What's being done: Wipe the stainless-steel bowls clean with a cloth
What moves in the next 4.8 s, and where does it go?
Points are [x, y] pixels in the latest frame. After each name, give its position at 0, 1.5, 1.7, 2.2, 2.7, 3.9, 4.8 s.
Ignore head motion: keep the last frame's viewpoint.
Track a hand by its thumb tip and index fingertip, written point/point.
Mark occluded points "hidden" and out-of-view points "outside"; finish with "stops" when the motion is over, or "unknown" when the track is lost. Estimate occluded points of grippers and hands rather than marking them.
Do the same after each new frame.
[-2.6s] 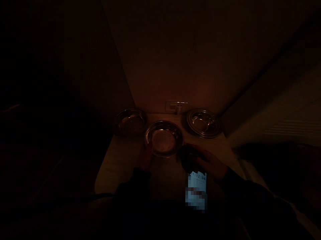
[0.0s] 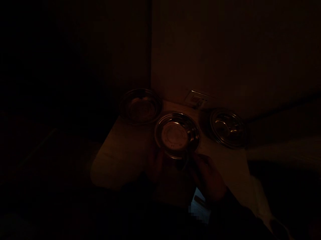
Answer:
shallow stainless-steel bowl: [177, 135] [179, 136] [180, 136] [183, 139] [181, 138] [182, 137] [181, 133]
dark cloth: [186, 165] [185, 166] [194, 164] [193, 166] [196, 163] [186, 162] [192, 163]
left hand: [164, 145]/[157, 137] [162, 143]/[162, 139] stops
right hand: [192, 167]/[188, 152] [187, 166]/[180, 159] [195, 164]/[187, 158] [193, 165]/[185, 159] [198, 164]/[189, 158] [187, 167]/[178, 158] [195, 159]/[187, 152]

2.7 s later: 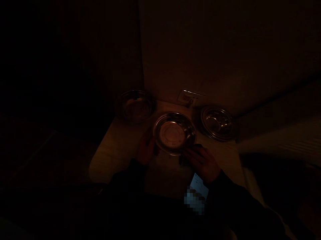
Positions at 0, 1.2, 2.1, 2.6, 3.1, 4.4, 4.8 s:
dark cloth: [188, 156] [179, 156] [185, 157] [187, 156] [184, 157] [185, 156] [190, 155]
right hand: [190, 157]/[182, 152] [180, 160]/[171, 153] [188, 153]/[180, 147] [192, 152]/[185, 145] [187, 156]/[181, 147] [190, 153]/[181, 148] [194, 152]/[185, 147]

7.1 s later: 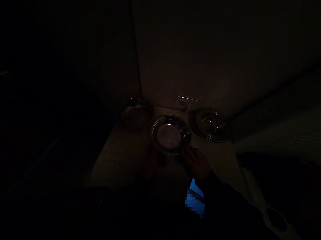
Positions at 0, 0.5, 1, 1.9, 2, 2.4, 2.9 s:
dark cloth: [182, 159] [189, 157] [188, 161] [184, 159] [185, 160] [179, 161] [158, 166]
left hand: [156, 143]/[159, 144] [152, 133]/[151, 129] [152, 139]/[152, 137] [152, 141]/[156, 148] [151, 139]/[153, 145] [152, 142]/[153, 144] [153, 148]/[157, 151]
right hand: [185, 157]/[179, 149] [190, 153]/[183, 145] [190, 156]/[184, 146] [186, 157]/[181, 147] [187, 156]/[181, 146] [181, 159]/[176, 147] [163, 165]/[154, 155]

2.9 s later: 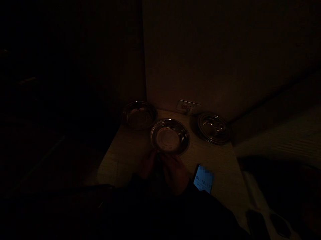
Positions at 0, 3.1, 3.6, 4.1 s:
dark cloth: [161, 165] [152, 132] [160, 147] [164, 153]
right hand: [166, 163]/[158, 154] [152, 136]/[147, 133] [164, 147]/[155, 143] [167, 158]/[160, 156]

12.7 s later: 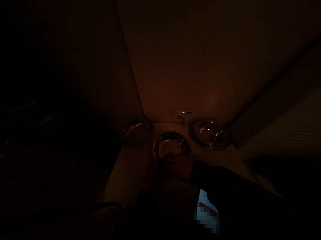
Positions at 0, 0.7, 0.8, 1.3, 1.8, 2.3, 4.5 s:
shallow stainless-steel bowl: [171, 149] [172, 153] [174, 155] [175, 152] [177, 153] [173, 151] [180, 146]
dark cloth: [164, 167] [182, 145] [179, 140] [176, 152] [172, 148] [178, 148] [210, 153]
left hand: [162, 160]/[160, 152] [162, 163]/[158, 153] [163, 163]/[158, 153] [163, 162]/[157, 153] [165, 162]/[159, 154] [164, 158]/[158, 151] [198, 148]/[190, 134]
right hand: [168, 171]/[165, 173] [187, 144]/[182, 142] [180, 138]/[176, 136] [175, 150]/[172, 149] [170, 146]/[165, 144] [181, 147]/[176, 145] [217, 149]/[213, 131]

